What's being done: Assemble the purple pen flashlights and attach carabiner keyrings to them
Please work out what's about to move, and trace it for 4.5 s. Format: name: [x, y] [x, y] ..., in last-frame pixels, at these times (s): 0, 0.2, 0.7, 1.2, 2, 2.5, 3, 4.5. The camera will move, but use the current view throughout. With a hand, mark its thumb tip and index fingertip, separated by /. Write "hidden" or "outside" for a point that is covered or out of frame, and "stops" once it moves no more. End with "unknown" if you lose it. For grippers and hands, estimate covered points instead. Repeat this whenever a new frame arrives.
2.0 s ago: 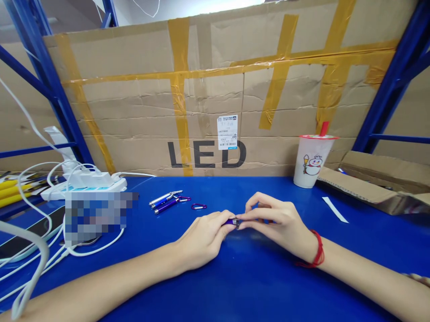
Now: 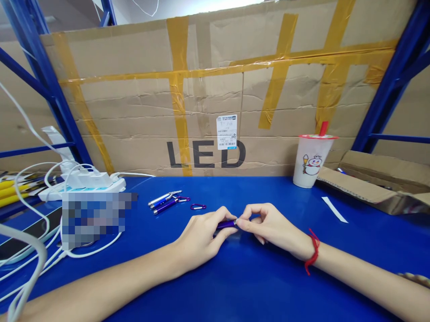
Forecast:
purple pen flashlight: [225, 224] [225, 224] [211, 207] [195, 201] [217, 217] [216, 217] [218, 218] [219, 221]
purple carabiner keyring: [198, 207] [198, 207] [198, 207] [201, 207] [224, 227] [228, 233] [229, 229] [230, 225]
left hand: [233, 228]/[235, 226] [234, 227]/[235, 224] [219, 204]/[221, 215] [200, 206]/[201, 206] [229, 227]/[225, 222] [225, 224]/[225, 222] [225, 222]/[223, 222] [231, 220]/[223, 225]
right hand: [232, 222]/[242, 229] [233, 219]/[242, 228] [241, 200]/[240, 211] [240, 202]/[241, 215] [235, 228]/[231, 228] [234, 236]/[231, 235] [235, 232]/[235, 236] [236, 225]/[232, 229]

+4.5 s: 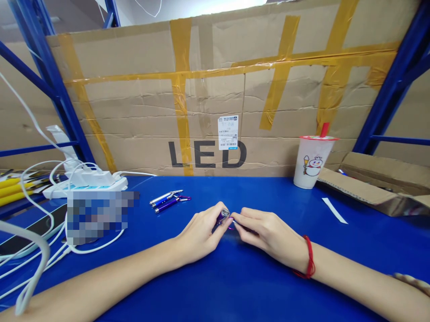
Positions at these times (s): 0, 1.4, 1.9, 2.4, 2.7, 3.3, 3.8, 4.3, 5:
purple pen flashlight: [219, 220] [218, 219] [181, 206] [169, 200] [167, 200] [229, 220] [239, 220] [241, 211] [240, 218]
purple carabiner keyring: [230, 224] [231, 210] [200, 203] [186, 197] [184, 197] [251, 226] hidden hidden hidden
left hand: [231, 219]/[223, 224] [225, 215]/[221, 217] [193, 204]/[187, 193] [177, 197]/[170, 196] [173, 199]/[168, 198] [227, 217]/[224, 221] [235, 217]/[229, 222] [209, 193]/[210, 197] [209, 194]/[215, 201]
right hand: [236, 224]/[232, 228] [236, 216]/[225, 203] [239, 223]/[227, 215] [239, 225]/[227, 222] [240, 226]/[228, 223] [233, 228]/[226, 214] [232, 223]/[230, 226] [235, 215]/[239, 220] [232, 221]/[238, 226]

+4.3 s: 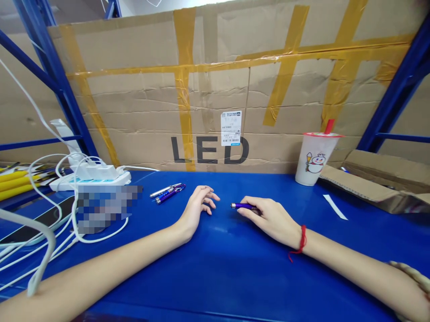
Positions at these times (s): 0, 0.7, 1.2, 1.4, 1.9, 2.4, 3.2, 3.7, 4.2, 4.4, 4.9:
purple pen flashlight: [243, 206] [242, 212] [242, 211] [242, 212] [241, 212] [243, 214] [241, 212] [241, 212] [242, 213] [242, 215] [241, 211]
right hand: [237, 209]/[241, 214] [234, 215]/[239, 220] [235, 214]/[238, 219] [234, 215]/[235, 217] [235, 215]/[234, 216] [233, 220]/[234, 219] [235, 216]/[233, 216] [235, 216]/[234, 216] [234, 217]/[235, 219] [234, 220]/[234, 220] [236, 212]/[233, 215]

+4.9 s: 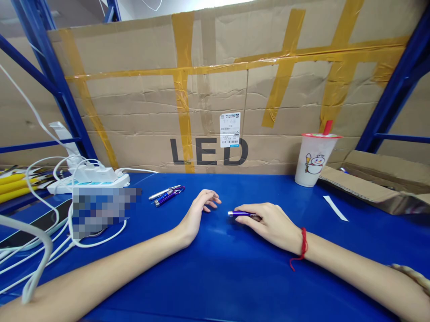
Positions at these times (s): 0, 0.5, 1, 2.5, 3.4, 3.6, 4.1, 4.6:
purple pen flashlight: [240, 213] [239, 205] [246, 190] [257, 186] stops
purple pen flashlight: [166, 199] [166, 199] [166, 199] [232, 219] [237, 217] [236, 217] [240, 215] [241, 201]
left hand: [211, 192]/[218, 199] [215, 196]/[218, 200] [206, 202]/[199, 195] [228, 222]/[235, 214] [230, 220]/[227, 222] [229, 220]/[228, 221] [222, 199]/[230, 204] [215, 193]/[225, 204]
right hand: [236, 215]/[232, 217] [243, 206]/[233, 203] [263, 193]/[256, 197] [237, 225]/[230, 219] [236, 220]/[231, 219] [235, 220]/[228, 218] [236, 213]/[233, 216] [241, 202]/[236, 200]

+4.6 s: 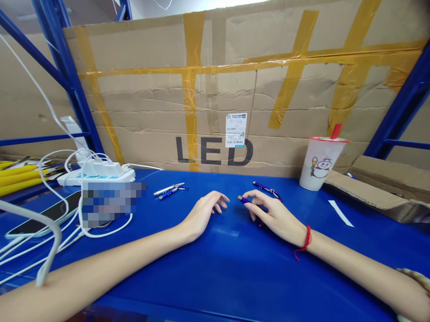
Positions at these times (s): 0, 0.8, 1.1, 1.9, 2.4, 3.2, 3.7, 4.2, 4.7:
purple pen flashlight: [247, 200] [246, 208] [246, 209] [247, 210] [247, 210] [246, 210] [246, 213] [246, 210] [246, 209]
right hand: [246, 202]/[240, 199] [241, 211]/[238, 209] [241, 211]/[237, 210] [240, 213]/[240, 213] [241, 213]/[238, 211] [241, 213]/[237, 212] [239, 218]/[237, 216] [241, 214]/[237, 211] [242, 211]/[236, 210]

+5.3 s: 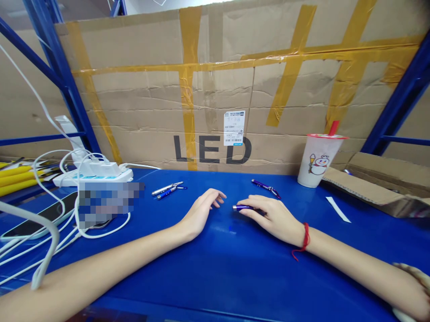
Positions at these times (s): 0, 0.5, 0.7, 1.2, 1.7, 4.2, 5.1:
left hand: [216, 190]/[226, 199] [219, 191]/[227, 199] [236, 211]/[238, 210] unknown

